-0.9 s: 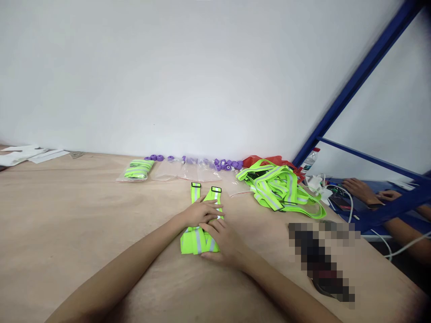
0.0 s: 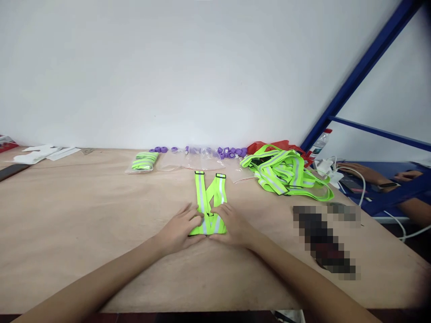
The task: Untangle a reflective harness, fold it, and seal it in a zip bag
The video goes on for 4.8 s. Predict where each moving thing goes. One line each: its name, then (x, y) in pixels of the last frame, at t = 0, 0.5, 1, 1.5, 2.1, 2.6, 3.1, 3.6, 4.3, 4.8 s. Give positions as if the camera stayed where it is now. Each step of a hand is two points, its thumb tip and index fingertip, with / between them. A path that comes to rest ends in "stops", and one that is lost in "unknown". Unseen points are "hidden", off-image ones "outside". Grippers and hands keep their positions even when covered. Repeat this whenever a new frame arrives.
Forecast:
neon yellow reflective harness: (209, 210) (212, 211) (211, 201) (211, 197) (212, 204) (215, 203) stops
left hand: (204, 236)/(201, 228) (206, 234)/(205, 222) (208, 202)/(202, 207) (207, 194)/(209, 191) (211, 203)/(219, 195) (211, 203)/(217, 200) (212, 203)/(225, 204) (218, 226)/(226, 208) stops
right hand: (209, 237)/(209, 214) (221, 235)/(215, 218) (221, 204)/(221, 207) (220, 199)/(218, 191) (218, 203)/(218, 189) (224, 185)/(217, 181) (224, 183)/(218, 181) (223, 183)/(218, 182) (222, 178)/(219, 176) (222, 183)/(217, 180)

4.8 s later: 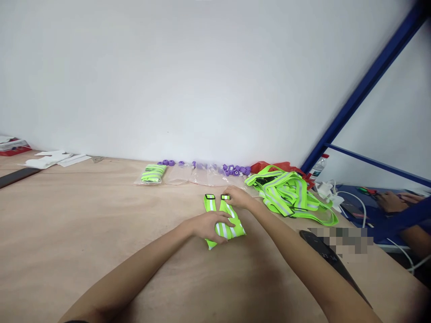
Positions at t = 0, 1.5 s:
left hand: (226, 244)/(235, 227) (214, 201)/(213, 188)
right hand: (227, 199)/(222, 197) (220, 243)/(211, 226)

